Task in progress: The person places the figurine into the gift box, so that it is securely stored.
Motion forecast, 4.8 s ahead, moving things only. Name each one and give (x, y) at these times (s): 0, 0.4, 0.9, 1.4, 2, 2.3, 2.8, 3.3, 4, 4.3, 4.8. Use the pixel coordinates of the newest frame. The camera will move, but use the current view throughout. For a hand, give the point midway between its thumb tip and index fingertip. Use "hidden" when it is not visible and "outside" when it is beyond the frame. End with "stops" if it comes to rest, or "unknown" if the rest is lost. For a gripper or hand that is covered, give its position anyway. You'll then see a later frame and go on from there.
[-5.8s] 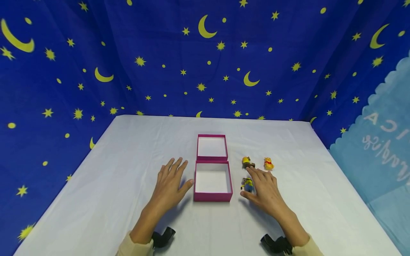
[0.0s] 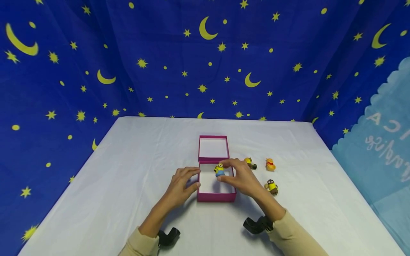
yellow minion figurine in blue overalls: (219, 171) (215, 172) (212, 173) (209, 177) (207, 182) (206, 185) (205, 187) stops
right hand: (217, 171) (213, 172) (210, 174) (207, 179) (205, 184) (205, 186) (205, 188) (205, 188) (204, 187) (206, 183) (216, 177)

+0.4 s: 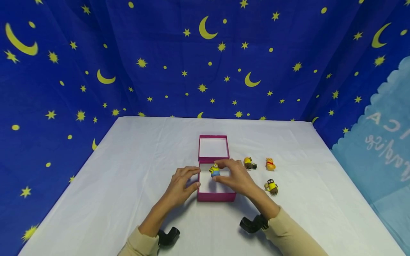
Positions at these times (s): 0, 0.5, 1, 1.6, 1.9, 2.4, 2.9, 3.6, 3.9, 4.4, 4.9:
yellow minion figurine in blue overalls: (215, 171) (212, 173) (209, 177) (207, 182) (206, 185) (205, 187) stops
right hand: (213, 171) (209, 174) (207, 178) (205, 184) (205, 186) (205, 188) (205, 188) (204, 187) (206, 183) (216, 176) (233, 173)

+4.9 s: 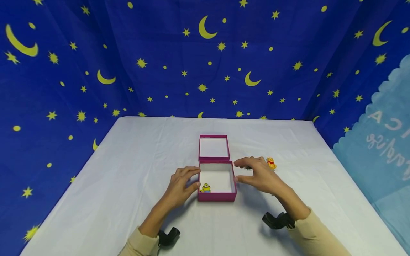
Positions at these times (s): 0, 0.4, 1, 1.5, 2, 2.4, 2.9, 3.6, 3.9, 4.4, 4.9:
yellow minion figurine with dark goggles: (272, 186) (272, 186) (272, 186) (272, 186) (272, 186) (273, 186) (273, 186) (271, 184) (269, 182) (262, 179) (249, 174)
right hand: (233, 173) (245, 174) (260, 177) (267, 181) (268, 186) (270, 186) (271, 187) (271, 184) (267, 182) (261, 179) (249, 175)

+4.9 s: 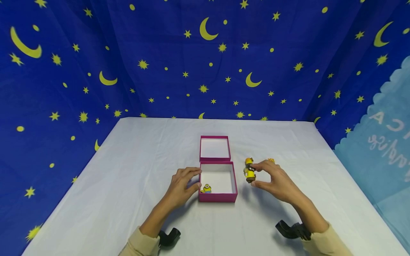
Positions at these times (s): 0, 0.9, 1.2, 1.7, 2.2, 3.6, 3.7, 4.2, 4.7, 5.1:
yellow minion figurine with dark goggles: (250, 175) (231, 175) (228, 176) (224, 181) (223, 184) (221, 189) stops
right hand: (250, 175) (230, 176) (227, 178) (223, 182) (222, 185) (224, 190) (224, 190) (223, 190) (223, 185) (227, 177)

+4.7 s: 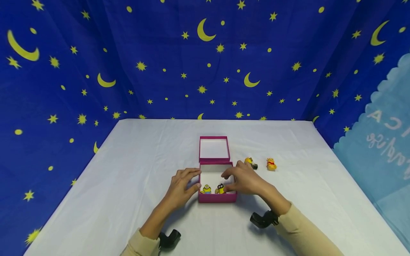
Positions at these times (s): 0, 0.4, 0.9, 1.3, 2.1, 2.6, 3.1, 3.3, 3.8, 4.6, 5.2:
right hand: (222, 185) (226, 177) (234, 169) (238, 163) (249, 159) (250, 160) (251, 161) (251, 162) (249, 161) (243, 161) (245, 159)

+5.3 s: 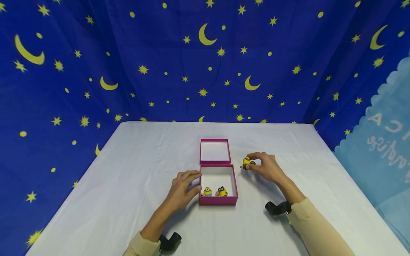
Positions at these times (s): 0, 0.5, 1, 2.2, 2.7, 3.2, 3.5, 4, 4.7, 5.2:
yellow minion figurine with dark accessory: (247, 163) (244, 163) (237, 165) (214, 173) (210, 175) (207, 178) stops
right hand: (245, 161) (242, 162) (235, 164) (212, 173) (209, 175) (207, 177) (207, 178) (206, 179) (209, 182) (210, 184)

